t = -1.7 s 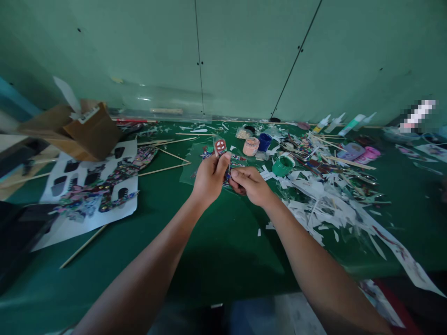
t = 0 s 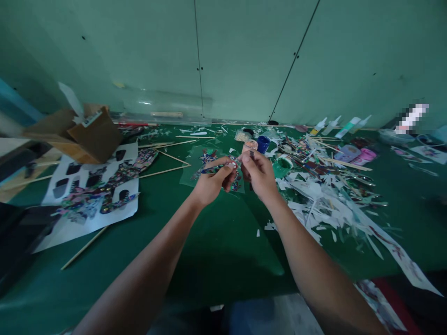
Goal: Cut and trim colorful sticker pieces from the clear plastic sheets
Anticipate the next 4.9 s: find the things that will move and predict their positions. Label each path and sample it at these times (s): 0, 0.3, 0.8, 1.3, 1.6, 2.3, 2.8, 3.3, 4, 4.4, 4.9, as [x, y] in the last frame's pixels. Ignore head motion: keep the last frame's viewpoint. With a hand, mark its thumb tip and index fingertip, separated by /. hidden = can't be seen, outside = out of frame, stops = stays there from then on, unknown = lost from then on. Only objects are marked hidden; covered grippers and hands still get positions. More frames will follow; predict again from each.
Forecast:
small colorful cut-out sticker piece: [223, 167] [214, 162] [215, 161] [215, 159] [215, 161] [209, 162] [221, 170] [229, 155] [215, 155] [232, 166] [234, 161]
thin dark cutting tool: [252, 155] [249, 162] [243, 172] [246, 174] [246, 172] [249, 176] [251, 151] [250, 158] [250, 170] [251, 166] [252, 159]
left hand: [237, 163]/[235, 175] [229, 156]/[229, 166] [229, 158]/[228, 165] [227, 159]/[224, 163] [228, 160]/[224, 166] [229, 163]/[221, 169] [242, 177]/[236, 186] [234, 159]/[231, 172] [235, 159]/[228, 174] [248, 173]/[238, 186] [237, 160]/[232, 173]
right hand: [245, 155]/[241, 165] [241, 162]/[230, 153] [233, 169]/[226, 153] [234, 166]/[226, 153] [236, 165]/[229, 152] [234, 171]/[225, 158] [251, 153]/[242, 155] [240, 158]/[248, 173] [238, 167]/[240, 174] [251, 156]/[247, 164] [240, 159]/[247, 171]

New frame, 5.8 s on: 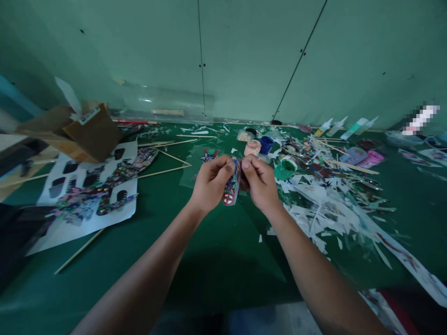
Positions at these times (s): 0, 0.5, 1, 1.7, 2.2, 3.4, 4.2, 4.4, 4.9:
right hand: [244, 161]/[244, 176] [244, 163]/[243, 178] [243, 166]/[244, 179] [242, 166]/[244, 180] [237, 170]/[242, 185] [246, 160]/[244, 173] [243, 163]/[244, 178] [243, 163]/[245, 179] [238, 168]/[242, 184]

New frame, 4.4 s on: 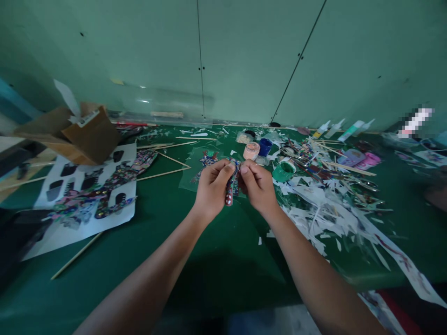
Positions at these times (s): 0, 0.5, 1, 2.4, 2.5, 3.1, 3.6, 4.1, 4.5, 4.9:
small colorful cut-out sticker piece: [231, 185] [229, 184] [232, 183] [226, 176] [231, 179] [233, 183] [221, 174] [230, 179] [224, 175] [230, 178]
left hand: [235, 164]/[232, 181] [230, 162]/[227, 179] [234, 163]/[230, 179] [229, 156]/[226, 172] [235, 159]/[230, 175] [235, 161]/[233, 178] [224, 153]/[220, 171] [234, 159]/[229, 177] [228, 155]/[222, 173] [234, 159]/[228, 177]
right hand: [242, 166]/[245, 181] [238, 171]/[242, 186] [243, 165]/[243, 179] [240, 171]/[239, 184] [245, 166]/[243, 180] [241, 168]/[245, 183] [235, 175]/[237, 189] [240, 169]/[243, 184] [234, 177]/[238, 192] [238, 170]/[241, 186]

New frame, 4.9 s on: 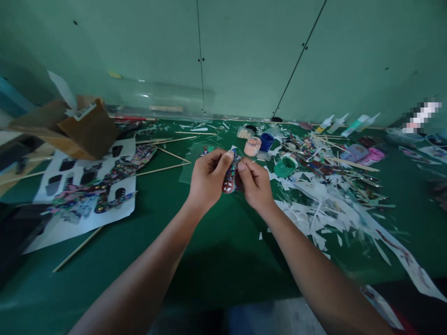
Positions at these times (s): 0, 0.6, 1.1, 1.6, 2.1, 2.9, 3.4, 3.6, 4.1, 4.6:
small colorful cut-out sticker piece: [230, 172] [228, 171] [222, 169] [233, 158] [233, 157] [233, 155] [226, 151] stops
left hand: [235, 152]/[228, 172] [233, 152]/[228, 168] [225, 148]/[223, 164] [231, 150]/[228, 165] [239, 155]/[231, 173] [235, 153]/[231, 170] [230, 150]/[224, 168] [226, 150]/[223, 168] [224, 153]/[222, 169] [232, 155]/[227, 172]
right hand: [239, 164]/[241, 180] [237, 165]/[240, 182] [230, 173]/[233, 189] [234, 164]/[243, 175] [242, 161]/[243, 178] [239, 166]/[243, 183] [241, 163]/[239, 178] [236, 166]/[237, 182] [233, 168]/[238, 184] [235, 161]/[241, 170]

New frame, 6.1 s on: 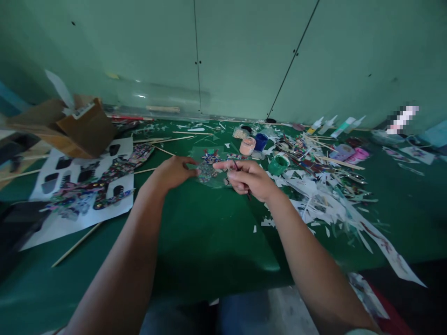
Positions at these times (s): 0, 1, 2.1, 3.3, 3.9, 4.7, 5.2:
thin dark cutting tool: [242, 181] [310, 194] [249, 179] [248, 204] [254, 209] [276, 202] [261, 217]
clear plastic sheet with colorful stickers: [212, 169] [212, 169] [219, 176] [210, 182] [205, 185] [216, 184] [212, 183]
left hand: [201, 173]/[199, 167] [275, 217]/[277, 214] [203, 185]/[207, 172] [180, 203]/[177, 184] [223, 203]/[221, 209] [230, 206]/[226, 207] [226, 202]/[224, 204]
right hand: [229, 173]/[215, 167] [296, 194]/[294, 195] [239, 183]/[234, 179] [233, 196]/[231, 207] [236, 210]/[239, 198] [264, 196]/[262, 200] [249, 211]/[247, 224]

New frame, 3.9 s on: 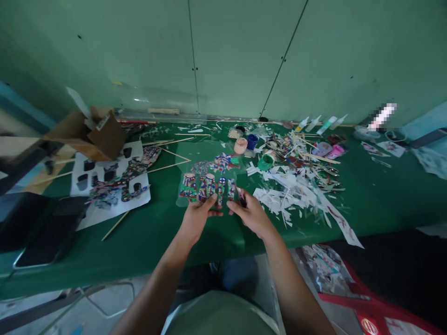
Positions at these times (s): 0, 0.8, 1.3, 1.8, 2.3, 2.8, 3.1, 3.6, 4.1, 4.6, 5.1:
thin dark cutting tool: [242, 198] [259, 193] [246, 204] [261, 194] [239, 199] [234, 198] [234, 196] [234, 201] [250, 199] [248, 198] [290, 185]
clear plastic sheet with colorful stickers: [207, 183] [215, 183] [212, 183] [217, 190] [204, 185] [212, 176] [211, 174] [210, 174] [216, 174] [214, 175] [162, 168]
left hand: [220, 195]/[218, 199] [224, 197]/[222, 198] [221, 194]/[220, 195] [218, 200]/[215, 202] [222, 202]/[222, 215] [227, 194]/[228, 207] [228, 195]/[226, 209] [224, 191]/[225, 202] [231, 195]/[229, 208] [229, 195]/[230, 203] [183, 185]/[183, 188]
right hand: [229, 199]/[232, 191] [250, 189]/[249, 192] [238, 200]/[237, 209] [254, 187]/[248, 190] [230, 199]/[228, 199] [233, 200]/[227, 197] [232, 198]/[227, 196] [233, 204]/[225, 202] [234, 196]/[233, 188] [240, 193]/[234, 190] [287, 182]/[284, 181]

